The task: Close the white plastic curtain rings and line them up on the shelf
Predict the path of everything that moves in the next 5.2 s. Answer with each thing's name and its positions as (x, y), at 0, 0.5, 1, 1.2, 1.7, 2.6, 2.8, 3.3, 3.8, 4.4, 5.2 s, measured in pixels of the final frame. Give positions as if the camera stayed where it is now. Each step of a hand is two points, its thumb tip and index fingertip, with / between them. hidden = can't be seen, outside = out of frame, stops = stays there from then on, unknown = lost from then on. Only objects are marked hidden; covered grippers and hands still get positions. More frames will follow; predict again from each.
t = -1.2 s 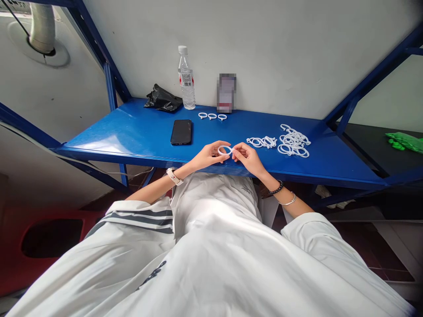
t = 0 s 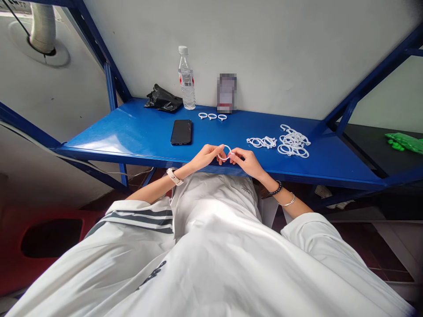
left hand: (227, 145)/(225, 161) (229, 148)/(229, 157) (231, 155)/(232, 153) (231, 156)/(230, 154) (229, 151)/(228, 150) (228, 147)/(225, 158) (227, 146)/(225, 158) (228, 147)/(226, 159) (228, 147)/(226, 159) (228, 147)/(226, 158) (230, 150)/(226, 160)

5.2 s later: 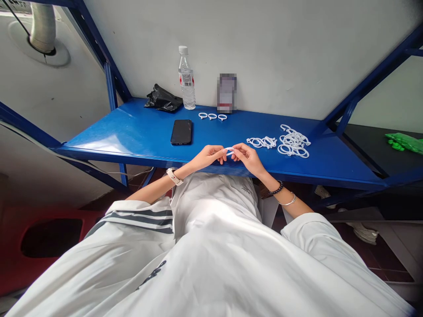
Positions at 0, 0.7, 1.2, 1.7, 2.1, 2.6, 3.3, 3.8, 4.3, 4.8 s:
left hand: (230, 150)/(226, 160) (230, 150)/(226, 160) (231, 155)/(225, 159) (231, 155)/(225, 161) (231, 158)/(227, 155) (230, 154)/(226, 147) (229, 154)/(226, 152) stops

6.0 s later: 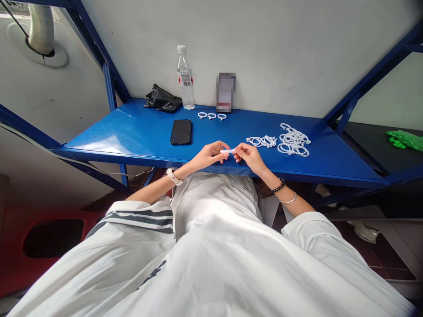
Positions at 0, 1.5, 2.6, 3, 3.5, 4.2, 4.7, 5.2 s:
left hand: (231, 155)/(229, 151) (227, 146)/(224, 157) (227, 145)/(224, 158) stops
right hand: (235, 148)/(235, 154) (227, 158)/(233, 152) (227, 157)/(229, 154) (226, 156)/(227, 155) (225, 158)/(227, 155) (228, 155)/(225, 156) (229, 156)/(226, 159) (229, 156)/(227, 161)

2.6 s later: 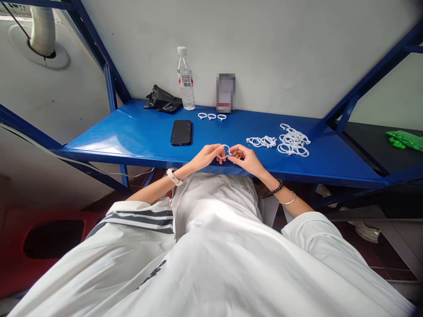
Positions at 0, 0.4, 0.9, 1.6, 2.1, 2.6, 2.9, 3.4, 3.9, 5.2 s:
left hand: (227, 146)/(224, 158) (227, 146)/(224, 159) (226, 146)/(224, 159) (227, 145)/(224, 159) (227, 147)/(225, 160) (227, 147)/(224, 161) (227, 147)/(225, 161) (226, 146)/(225, 159) (228, 148)/(229, 145) (230, 152)/(231, 152)
right hand: (227, 158)/(229, 154) (226, 157)/(227, 156) (225, 158)/(227, 156) (228, 156)/(225, 157) (229, 156)/(226, 160) (229, 156)/(227, 162) (229, 156)/(229, 165) (228, 156)/(227, 160) (232, 151)/(230, 155) (229, 154)/(230, 161)

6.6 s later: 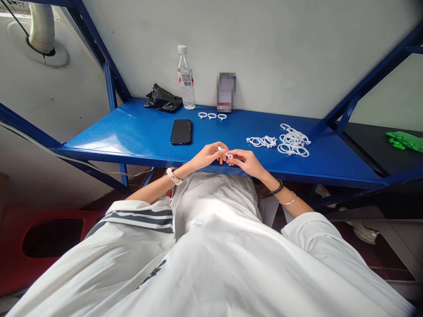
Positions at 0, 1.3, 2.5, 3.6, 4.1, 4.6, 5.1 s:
white plastic curtain ring: (224, 151) (223, 155) (231, 117) stops
white plastic curtain ring: (255, 141) (255, 141) (255, 141) (255, 141) (255, 140) (255, 136) (232, 148)
white plastic curtain ring: hidden hidden hidden hidden hidden (256, 138) (234, 149)
left hand: (229, 150)/(228, 153) (229, 150)/(231, 151) (227, 149)/(229, 144) stops
right hand: (228, 161)/(224, 156) (224, 163)/(225, 160) (230, 121)/(230, 119) (242, 97)/(239, 101) (253, 139)/(254, 144) (256, 140)/(252, 142) (237, 154)/(234, 157)

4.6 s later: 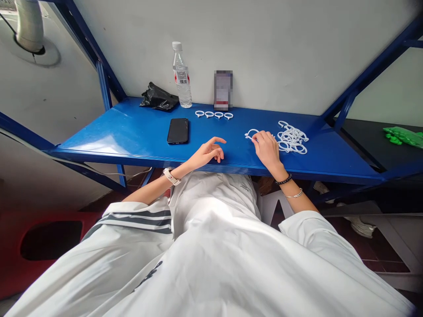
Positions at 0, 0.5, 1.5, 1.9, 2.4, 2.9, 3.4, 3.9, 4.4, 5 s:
white plastic curtain ring: (252, 134) (229, 147) (225, 153) (226, 154) (227, 157) (229, 155) (228, 155) (224, 153) stops
white plastic curtain ring: (254, 136) (232, 148) (229, 151) (228, 151) (229, 148) (231, 145) (232, 145) (228, 150) (228, 155) (249, 140)
left hand: (224, 148)/(226, 144) (227, 151)/(227, 144) (229, 155)/(226, 157) (230, 158)/(229, 159) (231, 156)/(226, 160) (230, 164)/(231, 163) (229, 159)/(231, 156) (231, 157)/(227, 153) (229, 154)/(226, 154) (225, 147)/(228, 147)
right hand: (254, 138)/(250, 140) (235, 153)/(232, 155) (232, 156)/(231, 155) (231, 156)/(231, 156) (233, 153)/(233, 153) (235, 148)/(236, 149) (235, 149)/(235, 150) (229, 158)/(227, 159) (228, 158)/(225, 157) (234, 152)/(230, 146)

